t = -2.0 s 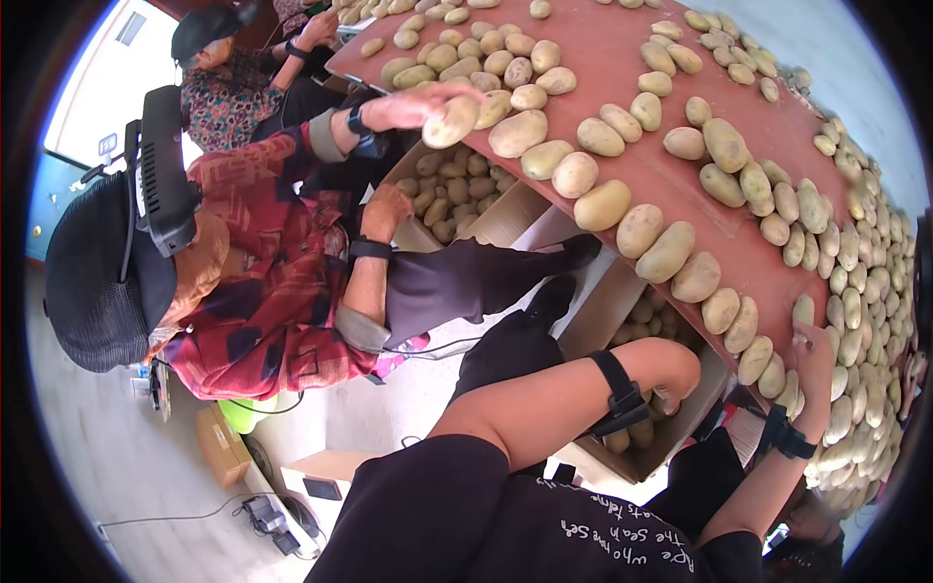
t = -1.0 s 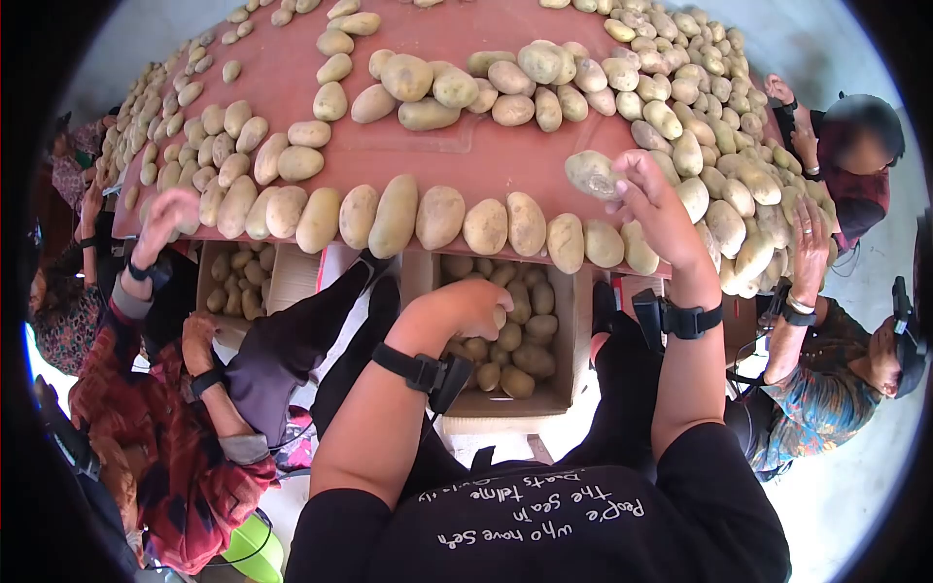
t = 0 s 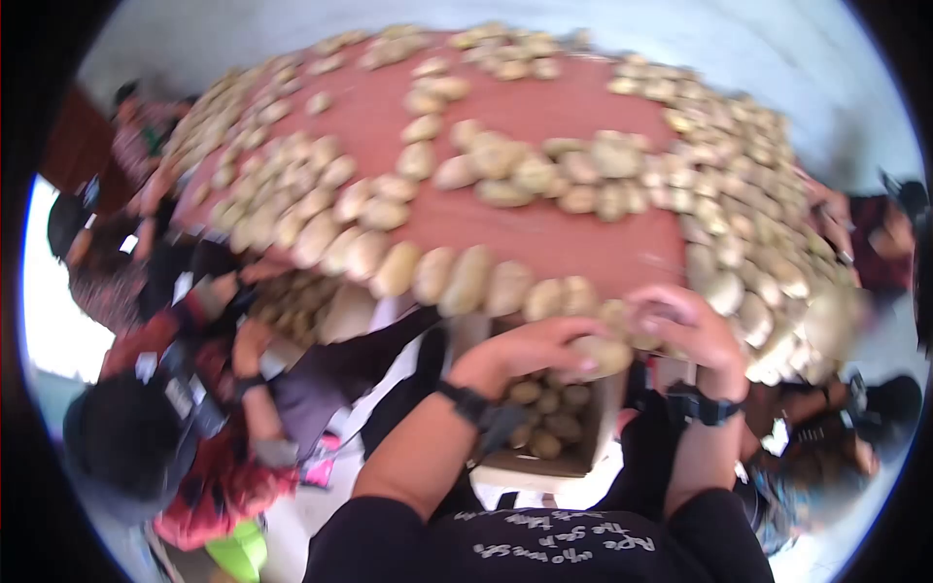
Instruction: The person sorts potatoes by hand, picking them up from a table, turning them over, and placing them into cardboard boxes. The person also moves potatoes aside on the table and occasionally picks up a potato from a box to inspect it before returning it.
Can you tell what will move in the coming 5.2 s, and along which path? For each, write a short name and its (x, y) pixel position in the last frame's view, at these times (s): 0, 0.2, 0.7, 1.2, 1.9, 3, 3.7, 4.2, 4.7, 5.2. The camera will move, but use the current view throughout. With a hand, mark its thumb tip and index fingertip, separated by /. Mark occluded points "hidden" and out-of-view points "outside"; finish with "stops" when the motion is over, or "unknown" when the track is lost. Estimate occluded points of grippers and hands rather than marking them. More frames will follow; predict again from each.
greenish-yellow oval potato: (602, 354) (584, 391) (557, 387) hidden hidden hidden hidden hidden hidden hidden
yellow oval potato: hidden (714, 213) (714, 213) (712, 210) (610, 292) (607, 284) (572, 391) hidden hidden hidden
pear-shaped potato: hidden (697, 230) (697, 230) (697, 230) (697, 230) (645, 263) (649, 289) (632, 326) (594, 383) hidden
left hand: (595, 367)/(610, 344) (581, 410)/(600, 386) (549, 397)/(567, 382) (588, 403)/(605, 392) (590, 262)/(623, 280) (584, 270)/(622, 275) (567, 404)/(589, 387) (596, 327)/(608, 373) (597, 343)/(606, 373) (610, 404)/(599, 408)
right hand: (645, 328)/(631, 301) (664, 296)/(656, 278) (709, 245)/(714, 231) (707, 247)/(706, 228) (653, 278)/(646, 273) (658, 283)/(654, 275) (665, 302)/(672, 283) (653, 318)/(643, 304) (653, 313)/(642, 309) (649, 308)/(640, 300)

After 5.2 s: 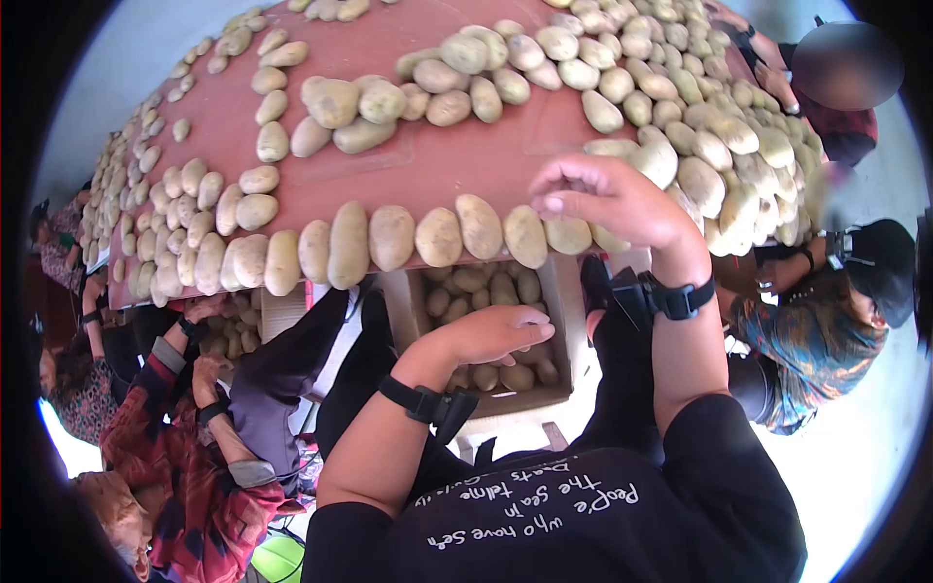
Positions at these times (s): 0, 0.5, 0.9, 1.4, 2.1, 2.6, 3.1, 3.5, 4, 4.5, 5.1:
round tan potato: hidden hidden hidden (458, 142) (519, 294) (547, 541) (534, 427) hidden hidden hidden hidden
long yellow potato: hidden hidden hidden hidden (489, 342) (462, 536) (357, 488) (389, 484) (521, 429) hidden hidden
left hand: (550, 328)/(546, 331) (538, 331)/(538, 327) (530, 333)/(531, 324) (508, 356)/(520, 327) (444, 374)/(470, 328) (421, 553)/(470, 494) (311, 488)/(355, 462) (346, 493)/(390, 448) (431, 491)/(463, 467) (280, 402)/(314, 423) (394, 116)/(391, 64)
right hand: (548, 205)/(535, 199) (517, 170)/(513, 154) (440, 132)/(462, 93) (453, 161)/(485, 132) (572, 299)/(486, 258) (604, 559)/(505, 511) (531, 417)/(519, 408) (518, 410)/(513, 393) (505, 430)/(502, 419) (478, 393)/(464, 389) (459, 360)/(445, 364)

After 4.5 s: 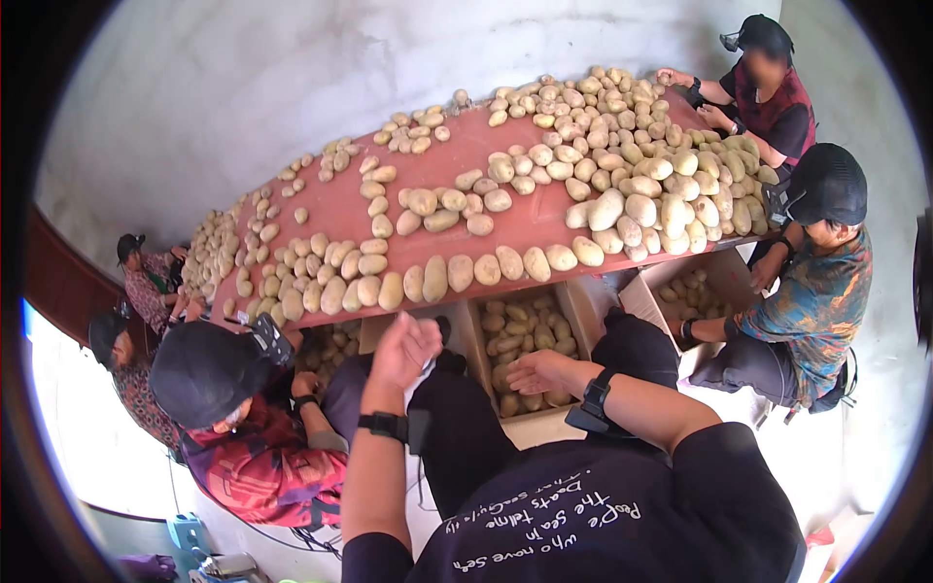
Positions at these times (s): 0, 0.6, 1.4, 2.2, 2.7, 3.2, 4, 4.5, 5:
yellow potato with a dark spot: (453, 200) (455, 199) (476, 236) (518, 368) hidden hidden hidden hidden hidden
round pinkish potato: (480, 224) (480, 224) (480, 224) (480, 224) (478, 225) (474, 235) (500, 374) (540, 324) hidden
left hand: (397, 315)/(414, 329) (458, 206)/(453, 178) (466, 218)/(482, 223) (470, 289)/(470, 284) (494, 236)/(483, 214) (489, 233)/(478, 219) (502, 364)/(505, 350) (432, 229)/(425, 220) (440, 209)/(420, 184)
right hand: (516, 363)/(508, 370) (503, 340)/(494, 349) (515, 316)/(502, 323) (518, 378)/(517, 366) (510, 380)/(504, 378) (508, 369)/(505, 371) (508, 354)/(496, 362) (541, 325)/(540, 324) (520, 331)/(518, 328)

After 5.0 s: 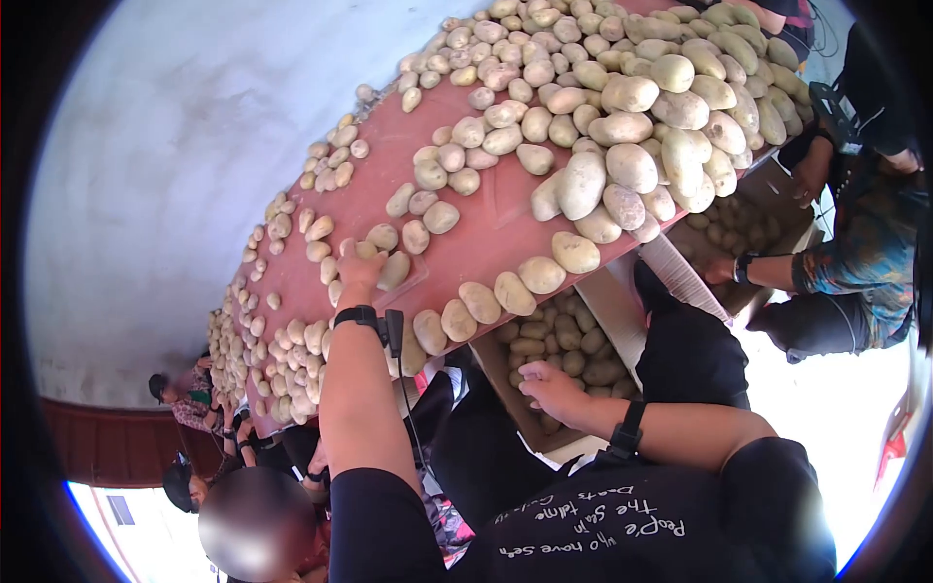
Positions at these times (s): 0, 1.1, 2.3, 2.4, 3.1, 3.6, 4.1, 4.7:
large lumpy yellow potato: (360, 252) (450, 479) outside outside outside outside (502, 573) (501, 576)
left hand: (383, 255)/(349, 236) (394, 508)/(437, 448) outside/(440, 565) outside/(438, 570) outside outside/(453, 580) outside/(457, 565) outside/(457, 569)
right hand: (519, 386)/(520, 372) (503, 491)/(472, 446) outside outside outside/(479, 561) outside/(480, 556) outside/(479, 549) outside/(476, 558)

